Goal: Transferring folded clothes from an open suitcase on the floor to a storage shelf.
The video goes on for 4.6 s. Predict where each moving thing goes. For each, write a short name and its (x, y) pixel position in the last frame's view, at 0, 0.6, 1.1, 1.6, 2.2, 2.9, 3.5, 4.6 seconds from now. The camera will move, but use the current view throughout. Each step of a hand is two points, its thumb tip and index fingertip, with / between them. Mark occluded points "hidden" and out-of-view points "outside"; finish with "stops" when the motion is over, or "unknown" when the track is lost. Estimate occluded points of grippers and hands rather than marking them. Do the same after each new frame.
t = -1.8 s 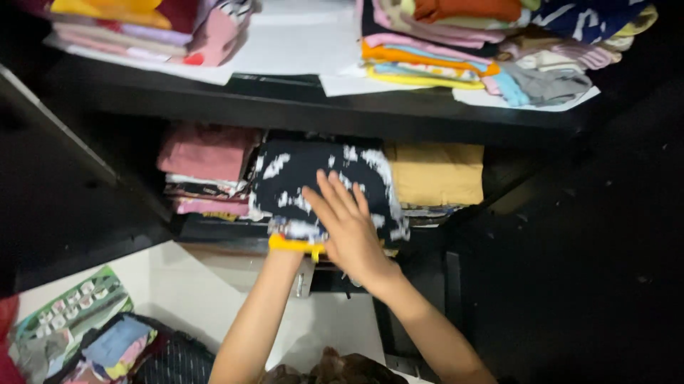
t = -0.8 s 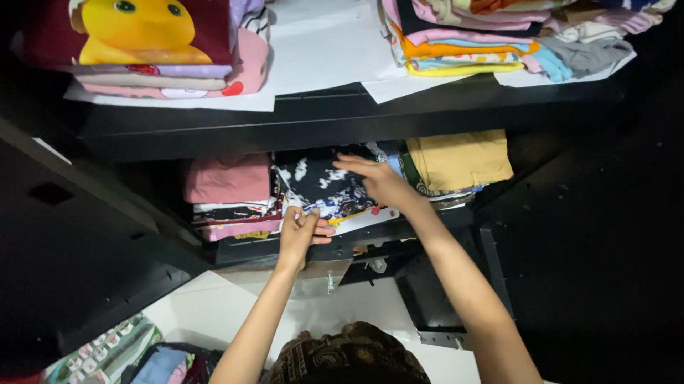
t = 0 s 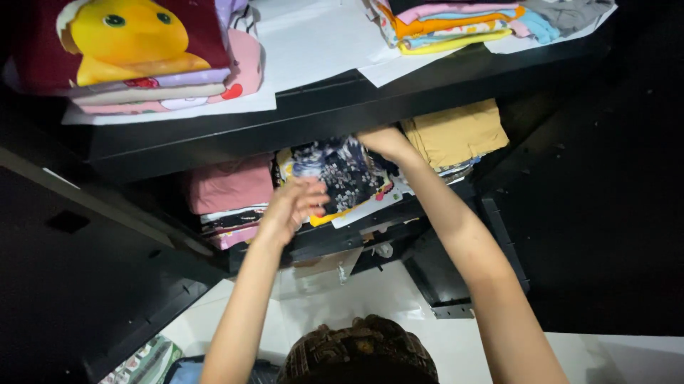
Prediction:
navy and white tie-dye clothes: (325, 153) (355, 160) (356, 157) (465, 131) (470, 118) (454, 144) (415, 115) (415, 115)
black floral garment: (347, 185) (347, 185) (347, 185) (347, 185) (347, 185) (354, 172) (358, 150) (453, 143)
left hand: (305, 183)/(316, 179) (323, 177)/(304, 174) (323, 181)/(305, 164) (378, 129)/(376, 122) (400, 145)/(390, 134) (324, 148)/(321, 150) (304, 183)/(311, 188) (399, 140)/(396, 147)
right hand: (350, 126)/(353, 122) (378, 171)/(370, 167) (393, 146)/(383, 150) (496, 123)/(471, 116) (471, 130)/(500, 104) (430, 137)/(437, 120) (361, 173)/(352, 164) (459, 157)/(459, 156)

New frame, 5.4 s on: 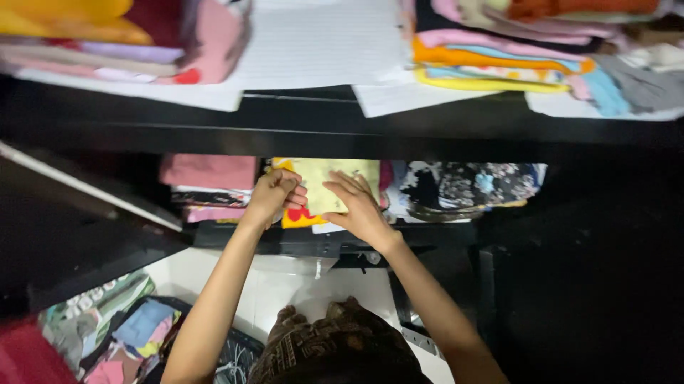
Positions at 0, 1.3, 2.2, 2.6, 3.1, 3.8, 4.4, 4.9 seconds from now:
orange-yellow cartoon garment: (300, 213) (300, 213) (300, 213) (344, 191) (404, 139) hidden hidden hidden
left hand: (292, 178)/(300, 179) (301, 172)/(304, 164) (308, 176)/(307, 164) (312, 185)/(311, 173) (355, 177)/(386, 185) (338, 123)/(345, 116) (383, 162)/(386, 148) (341, 218)/(336, 199)
right hand: (326, 212)/(328, 183) (356, 192)/(349, 176) (364, 223)/(360, 221) (351, 239)/(332, 195) (432, 104)/(420, 104) (428, 102)/(420, 98) (422, 128)/(420, 120) (328, 200)/(320, 190)

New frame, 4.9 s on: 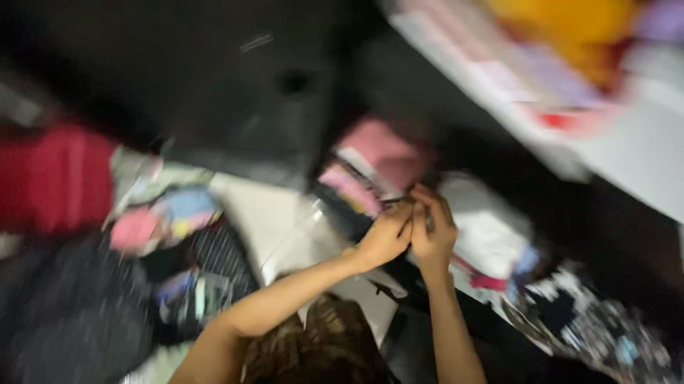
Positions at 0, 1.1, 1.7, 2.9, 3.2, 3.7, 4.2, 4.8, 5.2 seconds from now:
plain black garment: hidden (166, 281) (166, 281) (164, 271) (161, 292) (130, 307) (223, 324) (379, 312) (410, 205)
gray garment: hidden (156, 298) (156, 298) (169, 292) (173, 311) (146, 339) (265, 273) (435, 281) (456, 222)
left hand: (408, 225)/(413, 205) (179, 344)/(182, 332) (189, 321)/(194, 320) (184, 307)/(197, 303) (174, 304)/(194, 298) (146, 317)/(146, 305) (213, 312)/(231, 304) (337, 260)/(351, 255) (375, 156)/(384, 164)
right hand: (421, 206)/(419, 193) (186, 321)/(181, 324) (202, 275)/(209, 275) (189, 257)/(189, 265) (194, 277)/(202, 276) (167, 303)/(183, 294) (291, 285)/(274, 279) (431, 309)/(432, 286) (431, 237)/(436, 214)

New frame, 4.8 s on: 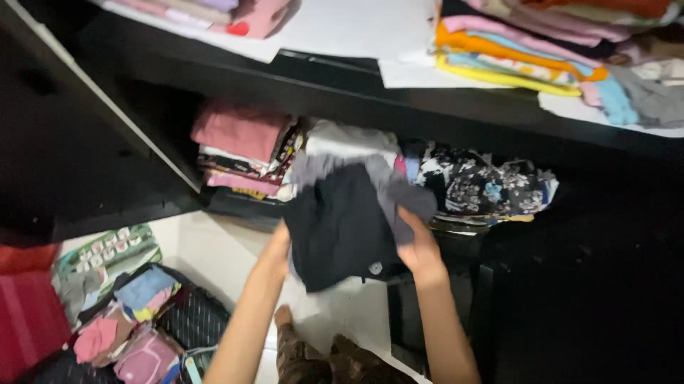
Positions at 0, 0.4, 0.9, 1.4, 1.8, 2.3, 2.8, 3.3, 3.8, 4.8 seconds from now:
plain black garment: (342, 227) (340, 134) (359, 128) (349, 141) (319, 125) (265, 112) (263, 117) (262, 116) (261, 106) (253, 100)
gray garment: (390, 187) (396, 135) (413, 125) (414, 134) (383, 145) stops
left hand: (297, 210)/(314, 204) (299, 111)/(314, 118) (332, 121)/(328, 119) (330, 122)/(326, 117) (293, 136)/(319, 135) (304, 138)/(326, 136) (303, 140)/(325, 139) (310, 147)/(331, 145) (311, 144)/(330, 147) (313, 148)/(330, 151)
right hand: (406, 220)/(400, 200) (386, 164)/(381, 142) (405, 135)/(432, 115) (369, 132)/(383, 133) (344, 139)/(345, 114) (293, 104)/(294, 95) (285, 115)/(292, 106) (277, 116)/(267, 109) (279, 113)/(277, 105) (260, 116)/(257, 108)

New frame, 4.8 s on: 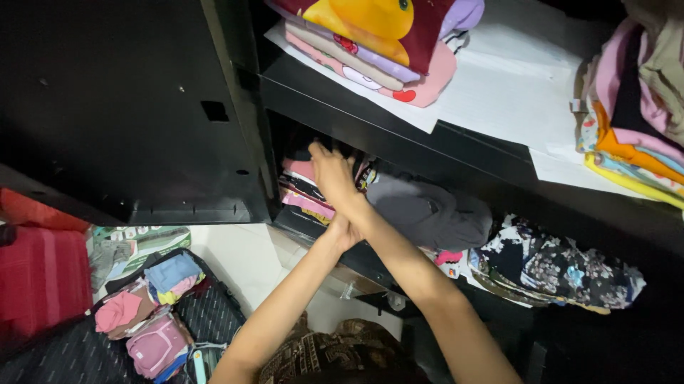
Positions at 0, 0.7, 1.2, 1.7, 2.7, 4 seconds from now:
plain black garment: (312, 144) (358, 152) stops
gray garment: (427, 212) (406, 205) (413, 215) (416, 225) (415, 205) (425, 217)
left hand: (356, 193)/(372, 199) (374, 194)/(375, 191) (377, 229)/(383, 218) (384, 248)/(391, 248) (394, 190)/(376, 197) (429, 198)/(423, 181)
right hand: (314, 158)/(313, 148) (429, 193)/(440, 199) (421, 249)/(433, 226) (413, 248)/(425, 220) (447, 195)/(454, 185) (435, 205)/(439, 197)

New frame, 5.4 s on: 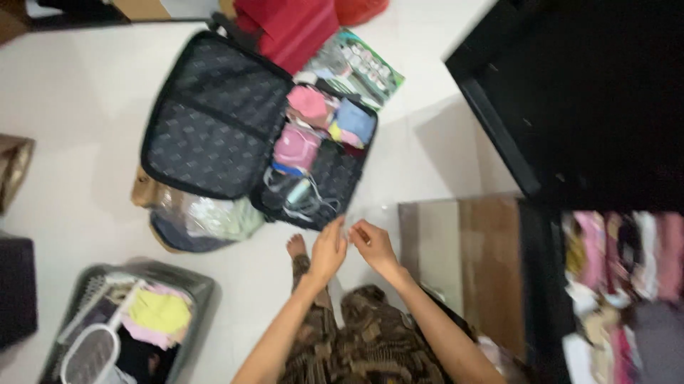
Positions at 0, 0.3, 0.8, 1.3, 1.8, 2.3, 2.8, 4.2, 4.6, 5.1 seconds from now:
pink garment with white trim: (297, 147) (297, 147) (297, 147) (297, 147) (308, 133) (333, 153) (454, 242) (654, 239) hidden hidden
left hand: (343, 238)/(343, 217) (287, 202)/(287, 186) (272, 181)/(269, 166) (295, 179)/(291, 173) (306, 183)/(306, 182) (324, 173)/(327, 171) (436, 222)/(438, 215) (461, 217)/(476, 204) (361, 197)/(362, 190) (308, 192)/(307, 195)
right hand: (351, 231)/(351, 232) (299, 186)/(298, 189) (288, 175)/(284, 177) (320, 161)/(322, 162) (320, 145)/(318, 149) (349, 176)/(356, 168) (454, 252)/(455, 240) (578, 256)/(586, 255) (372, 192)/(366, 191) (332, 175)/(333, 180)

